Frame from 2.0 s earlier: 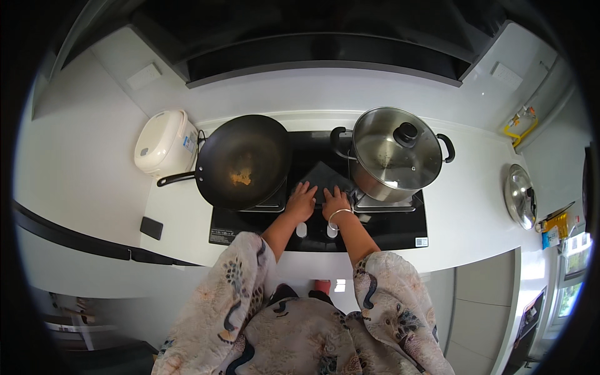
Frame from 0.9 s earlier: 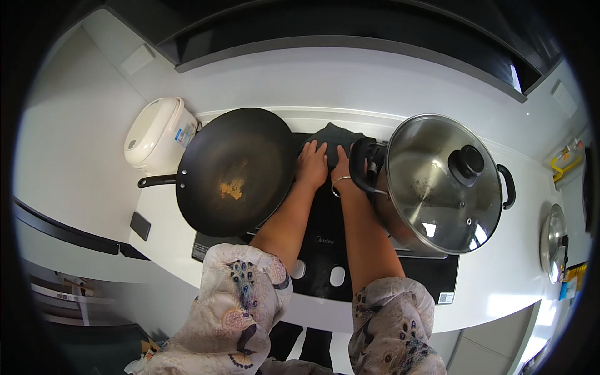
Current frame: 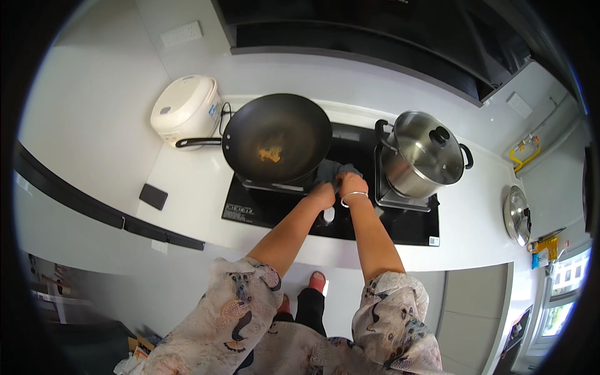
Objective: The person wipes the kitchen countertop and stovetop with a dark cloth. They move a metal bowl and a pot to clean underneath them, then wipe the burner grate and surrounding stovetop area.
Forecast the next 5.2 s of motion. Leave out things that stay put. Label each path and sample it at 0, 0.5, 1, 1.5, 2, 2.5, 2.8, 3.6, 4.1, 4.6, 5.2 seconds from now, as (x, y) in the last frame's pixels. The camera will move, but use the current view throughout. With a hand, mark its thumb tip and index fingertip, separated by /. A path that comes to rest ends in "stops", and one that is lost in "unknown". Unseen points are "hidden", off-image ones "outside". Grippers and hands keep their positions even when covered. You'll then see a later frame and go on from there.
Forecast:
dark gray cloth: (334, 175) (307, 215) (245, 202) (323, 249) (370, 252) (431, 252) (424, 251) (396, 245) (402, 221) (408, 224) (408, 224)
steel pot with glass lid: (422, 155) (422, 155) (422, 155) (422, 155) (422, 155) (422, 155) (422, 155) (422, 155) (422, 155) (422, 155) (434, 153)
left hand: (329, 194)/(330, 190) (292, 234)/(295, 214) (234, 226)/(232, 210) (304, 271)/(310, 253) (349, 278)/(360, 261) (409, 274)/(420, 261) (400, 266)/(409, 261) (375, 259)/(381, 251) (391, 248)/(392, 231) (358, 148)/(351, 140) (382, 130)/(382, 125)
right hand: (344, 184)/(339, 177) (307, 238)/(305, 222) (249, 222)/(243, 209) (327, 267)/(323, 253) (373, 266)/(369, 254) (428, 267)/(428, 256) (418, 267)/(418, 255) (400, 256)/(398, 247) (401, 248)/(401, 230) (463, 163)/(458, 162) (469, 162)/(465, 159)

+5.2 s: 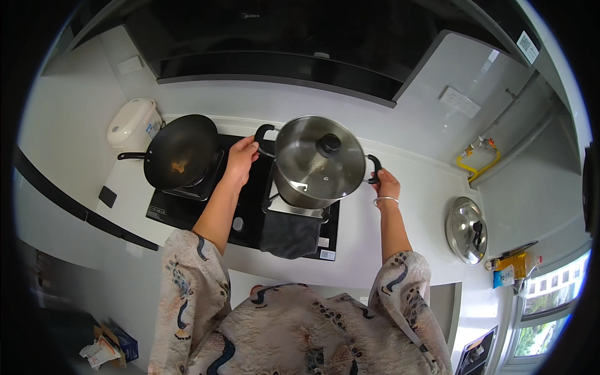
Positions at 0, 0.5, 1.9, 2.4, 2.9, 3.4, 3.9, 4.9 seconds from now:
dark gray cloth: (290, 234) hidden (295, 233) (285, 248) (290, 233) (293, 211) (293, 231) (291, 234)
steel pot with glass lid: (318, 161) (409, 203) (406, 225) stops
left hand: (258, 142)/(262, 137) (368, 191)/(368, 185) (289, 244)/(292, 231) (279, 266)/(282, 244) (281, 232)/(282, 218) (291, 226)/(294, 211) (282, 243)/(285, 240) (285, 241)/(288, 237)
right hand: (382, 170)/(380, 168) (457, 212)/(456, 208) (343, 258)/(342, 252) (298, 266)/(301, 246) (313, 234)/(320, 224) (303, 234)/(305, 215) (304, 249)/(299, 238) (321, 245)/(313, 238)

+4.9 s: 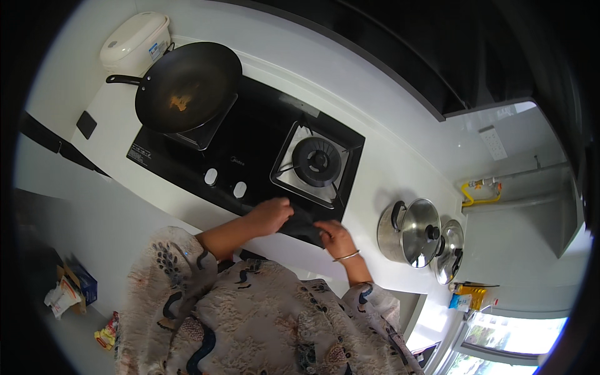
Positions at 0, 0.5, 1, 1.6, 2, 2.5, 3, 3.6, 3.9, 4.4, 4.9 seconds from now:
dark gray cloth: (302, 219) (320, 88) (286, 110) (318, 119) (334, 127) (365, 148) (358, 188) (346, 179) (360, 154) (326, 139) (345, 147)
left hand: (287, 219)/(290, 214) (300, 83)/(306, 81) (272, 109)/(275, 100) (298, 109)/(303, 106) (287, 100)/(290, 97) (277, 118)/(280, 111) (286, 151)/(288, 142) (286, 177)/(290, 165) (287, 172)/(287, 167) (287, 176)/(283, 177) (288, 176)/(285, 176)
right hand: (325, 232)/(318, 223) (343, 101)/(337, 91) (298, 106)/(291, 103) (337, 127)/(329, 123) (341, 139)/(328, 129) (365, 158)/(360, 146) (357, 188)/(357, 180) (348, 176)/(346, 166) (363, 148)/(359, 140) (328, 140)/(318, 135) (349, 140)/(346, 141)

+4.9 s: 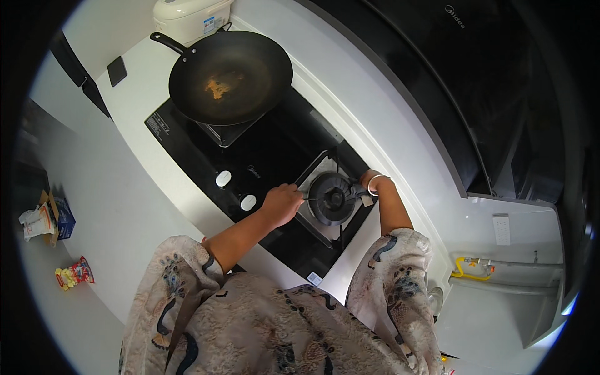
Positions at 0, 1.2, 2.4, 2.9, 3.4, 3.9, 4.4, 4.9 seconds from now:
dark gray cloth: (360, 187) (295, 140) (304, 163) (304, 162) (285, 184) (291, 170) (312, 156) (291, 160)
left hand: (298, 201)/(294, 200) (301, 154)/(298, 149) (304, 174)/(303, 175) (310, 168)/(312, 167) (285, 187)/(292, 193) (300, 151)/(301, 159) (314, 165)/(323, 164) (299, 169)/(309, 166)
right hand: (366, 182)/(363, 181) (337, 241)/(340, 237) (337, 242)/(336, 241) stops

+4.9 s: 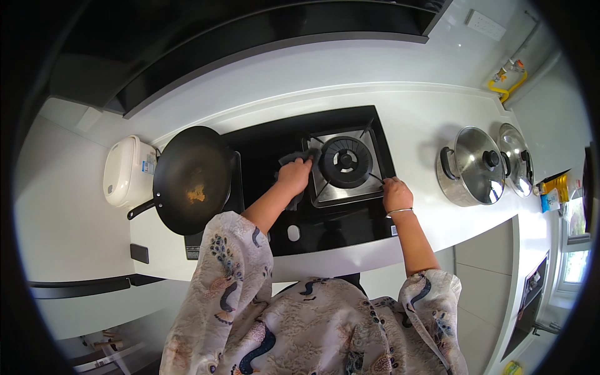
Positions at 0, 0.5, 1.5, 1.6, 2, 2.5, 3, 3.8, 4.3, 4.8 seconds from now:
dark gray cloth: (293, 171) (300, 195) (346, 204) (327, 195) (368, 198) (352, 194) (331, 197) (349, 202) (355, 197) (360, 197)
left hand: (304, 169)/(310, 159) (304, 196)/(315, 194) (316, 202)/(309, 194) (317, 197)/(313, 194) stops
right hand: (387, 186)/(385, 185) (388, 183)/(388, 182) (346, 216)/(352, 193) (330, 212)/(326, 192) (358, 195)/(354, 189) (344, 203)/(348, 187) (320, 212)/(327, 192) (347, 213)/(351, 194) (356, 209)/(355, 193) (361, 205)/(359, 188)

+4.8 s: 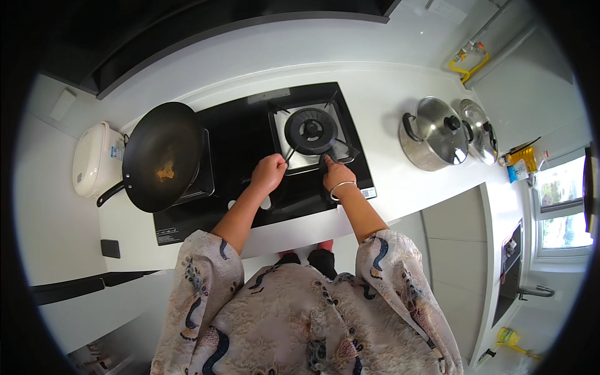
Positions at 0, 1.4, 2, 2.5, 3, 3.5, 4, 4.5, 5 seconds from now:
dark gray cloth: (329, 166) (373, 157) (351, 145) (347, 141) (342, 139) (345, 144) (341, 134) (348, 151) (341, 139)
left hand: (286, 164)/(282, 167) (279, 166)/(277, 168) (303, 175)/(300, 174) (334, 145)/(330, 151) stops
right hand: (330, 173)/(327, 158) (375, 152)/(370, 137) (357, 144)/(347, 131) (357, 142)/(342, 138) (351, 140)/(337, 141) (357, 149)/(343, 151) (354, 138)/(340, 138) (356, 150)/(341, 150) (351, 146)/(338, 142)

